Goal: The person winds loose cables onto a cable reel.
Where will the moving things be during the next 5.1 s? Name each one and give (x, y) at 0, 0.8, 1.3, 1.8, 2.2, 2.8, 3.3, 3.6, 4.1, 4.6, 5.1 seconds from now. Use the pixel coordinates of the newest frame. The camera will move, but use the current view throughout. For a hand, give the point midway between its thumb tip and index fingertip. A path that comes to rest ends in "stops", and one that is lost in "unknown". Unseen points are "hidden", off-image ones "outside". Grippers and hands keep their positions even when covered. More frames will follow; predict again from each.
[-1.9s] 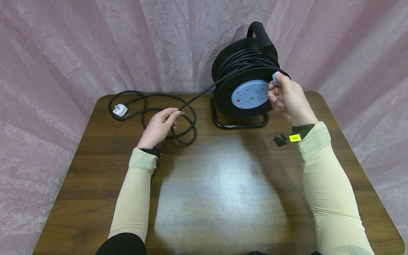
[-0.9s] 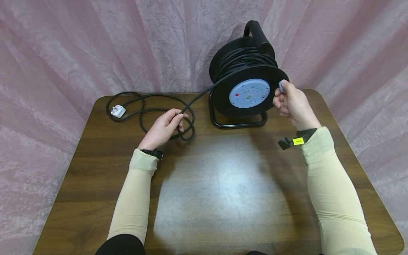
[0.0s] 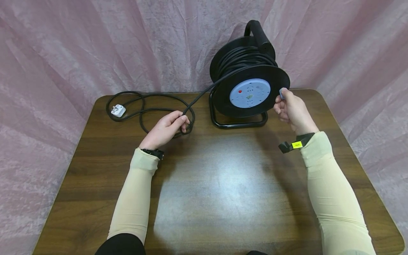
left hand: (185, 121) (185, 108) (189, 112) (191, 117) (193, 117) (192, 112) (191, 100) (196, 101) (204, 100) (204, 104) (199, 111)
right hand: (276, 96) (273, 100) (270, 105) (266, 109) (263, 111) (260, 113) (258, 114) (257, 115) (252, 117) (246, 119) (241, 120)

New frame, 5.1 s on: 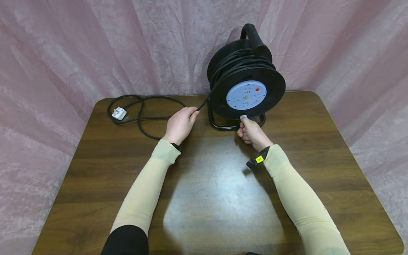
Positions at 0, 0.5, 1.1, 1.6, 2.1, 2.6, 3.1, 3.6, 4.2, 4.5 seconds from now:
left hand: (197, 113) (189, 121) (181, 121) (181, 119) (178, 111) (183, 110) (186, 111) (182, 114) stops
right hand: (239, 122) (233, 124) (228, 123) (224, 122) (220, 122) (216, 121) (213, 118) (211, 114) (210, 110) (210, 108)

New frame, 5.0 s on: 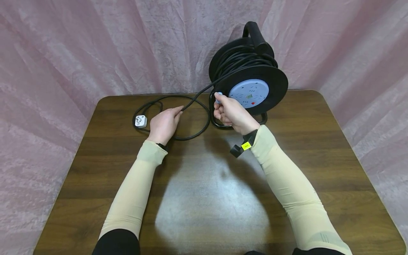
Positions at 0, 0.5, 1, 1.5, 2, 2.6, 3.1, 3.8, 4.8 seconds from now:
black cable with white plug: (173, 115) (175, 115) (176, 114) (177, 114) (178, 112) (179, 110) (178, 109) stops
left hand: (181, 110) (184, 109) (183, 109) (184, 107) (182, 104) (178, 103) (175, 102) (170, 101) (166, 100)
right hand: (213, 103) (216, 97) (220, 93) (222, 90) (227, 86) (231, 84) (235, 83) (239, 81) (245, 80)

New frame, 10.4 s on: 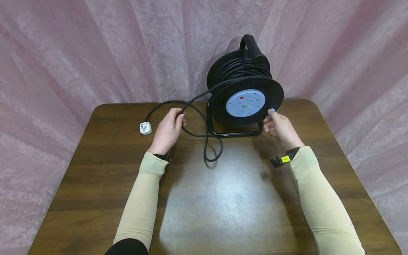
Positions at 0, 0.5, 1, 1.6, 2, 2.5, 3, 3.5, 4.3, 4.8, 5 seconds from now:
black cable with white plug: (186, 124) (185, 125) (186, 125) (186, 125) (186, 126) (188, 124) (185, 123) (182, 121) (173, 112) stops
left hand: (182, 114) (183, 114) (185, 114) (187, 115) (187, 115) (190, 119) (188, 114) (185, 117) (169, 115) stops
right hand: (264, 116) (260, 120) (255, 123) (248, 126) (244, 127) (236, 129) (233, 129) (230, 130) (228, 130) (223, 129) (221, 129)

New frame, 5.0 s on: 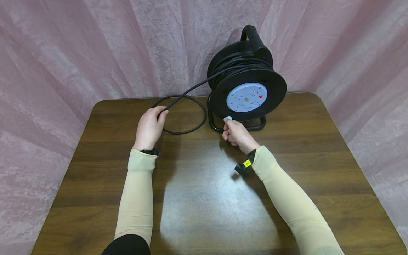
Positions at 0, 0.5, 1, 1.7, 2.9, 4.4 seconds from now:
black cable with white plug: (173, 105) (174, 105) (174, 105) (174, 106) (181, 110) (177, 106)
left hand: (166, 110) (169, 109) (171, 108) (173, 112) (183, 115) (181, 112)
right hand: (223, 125) (218, 123) (215, 121) (211, 117) (212, 107) (223, 94)

